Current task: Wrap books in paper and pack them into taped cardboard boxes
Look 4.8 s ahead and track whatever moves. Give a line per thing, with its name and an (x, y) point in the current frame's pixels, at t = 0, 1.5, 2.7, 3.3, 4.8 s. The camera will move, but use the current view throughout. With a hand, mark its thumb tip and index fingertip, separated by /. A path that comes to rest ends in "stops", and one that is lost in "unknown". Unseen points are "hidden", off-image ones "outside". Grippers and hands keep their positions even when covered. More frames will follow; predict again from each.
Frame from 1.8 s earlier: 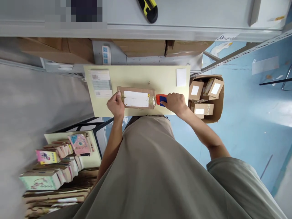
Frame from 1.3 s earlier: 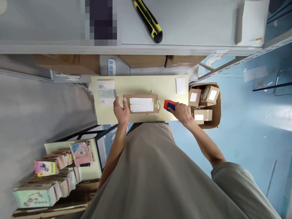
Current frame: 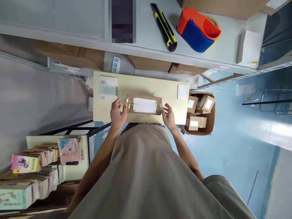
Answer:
small cardboard box: (144, 105) (148, 85) (145, 101) (145, 98) (148, 96)
left hand: (128, 102)/(123, 98) (132, 86)/(133, 84) (129, 94)/(129, 91) (131, 99)/(128, 97) (104, 94)/(105, 94)
right hand: (162, 106)/(164, 102) (164, 90)/(163, 91) (163, 98)/(161, 99) (159, 99)/(161, 100) unknown

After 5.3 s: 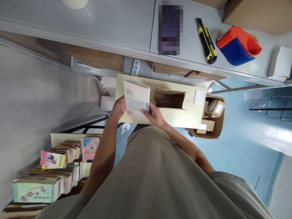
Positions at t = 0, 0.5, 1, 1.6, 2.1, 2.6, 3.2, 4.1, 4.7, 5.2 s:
paper-wrapped book: (137, 101) (174, 90) (191, 95) (179, 103) (173, 104) (171, 101) (171, 101) (171, 101) hidden hidden
left hand: (127, 95)/(130, 97) (163, 98)/(157, 94) (179, 96)/(174, 92) (168, 100)/(171, 98) (162, 105)/(166, 102) (158, 105)/(157, 98) (162, 109)/(157, 92) (158, 102)/(157, 91) (156, 101)/(155, 99) (157, 99)/(154, 98)
right hand: (140, 109)/(140, 105) (174, 109)/(169, 101) (178, 111)/(179, 107) (180, 111)/(180, 108) (180, 111)/(179, 106) (188, 105)/(187, 99) (174, 107)/(177, 97) (179, 101)/(183, 93) (181, 102)/(179, 101) (182, 102)/(180, 102)

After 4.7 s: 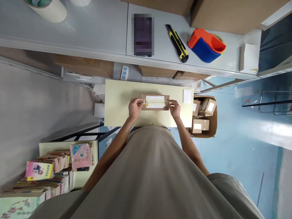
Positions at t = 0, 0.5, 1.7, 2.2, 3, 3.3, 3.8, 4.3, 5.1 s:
orange and blue tape dispenser: (207, 45) (207, 45) (207, 45) (205, 44) (164, 103) (154, 106) (143, 114) (141, 114) (142, 107)
left hand: (143, 102)/(142, 101) (144, 101)/(142, 100) (158, 92)/(158, 87) (203, 72)/(200, 73) (159, 115)/(156, 113) (146, 116)/(148, 115) (126, 101)/(135, 106) (128, 105)/(131, 108) (140, 101)/(140, 104)
right hand: (168, 102)/(166, 102) (168, 101)/(167, 102) (186, 92)/(184, 87) (199, 48)/(201, 46) (160, 112)/(163, 107) (148, 114)/(155, 109) (139, 121)/(148, 115) (135, 117)/(149, 116) (138, 109)/(151, 110)

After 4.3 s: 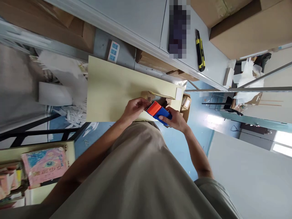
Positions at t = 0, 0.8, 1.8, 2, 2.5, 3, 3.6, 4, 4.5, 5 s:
orange and blue tape dispenser: (159, 113) (162, 106) (158, 105) (156, 106) (156, 107) (169, 105) (164, 103) (164, 103) (164, 103) (168, 103)
left hand: (153, 104)/(149, 105) (143, 96)/(141, 99) (153, 112)/(148, 92) (154, 109)/(153, 90) (149, 105)/(148, 102) (147, 103)/(148, 98) (147, 97)/(143, 98) stops
right hand: (157, 116)/(163, 114) (159, 108)/(171, 110) (155, 108)/(165, 107) (152, 109)/(161, 106) (153, 110)/(162, 106) (166, 107)/(174, 105) (164, 105)/(167, 101) (164, 104)/(166, 102) (164, 104)/(165, 101) (168, 105)/(169, 102)

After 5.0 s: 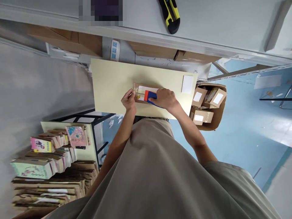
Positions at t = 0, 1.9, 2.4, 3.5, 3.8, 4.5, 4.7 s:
orange and blue tape dispenser: (152, 97) (167, 101) (205, 50) (220, 2) stops
left hand: (135, 90)/(133, 89) (126, 88)/(121, 87) (199, 87)/(217, 67) (133, 95)/(126, 88) (138, 93)/(130, 88) (129, 95)/(130, 93) (129, 96)/(131, 93)
right hand: (150, 99)/(157, 95) (165, 104)/(169, 103) (202, 73)/(207, 58) (151, 102)/(157, 96) (151, 95)/(159, 94) (155, 100)/(158, 100) (158, 103)/(160, 101)

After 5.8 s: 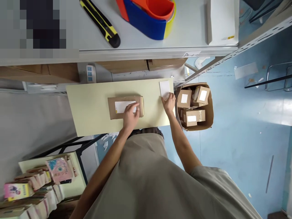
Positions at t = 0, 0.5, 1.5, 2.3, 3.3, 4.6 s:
white shipping label: (165, 89) (165, 89) (165, 90) (161, 75) (161, 79) (149, 84)
left hand: (137, 108)/(139, 104) (148, 109)/(150, 106) (159, 92)/(158, 83) (163, 94)/(163, 86) (162, 82)/(160, 75) unknown
right hand: (162, 97)/(169, 93) (164, 95)/(167, 92) (165, 85)/(165, 82) (161, 69)/(162, 72) (165, 77)/(164, 74) (154, 79)/(156, 87)

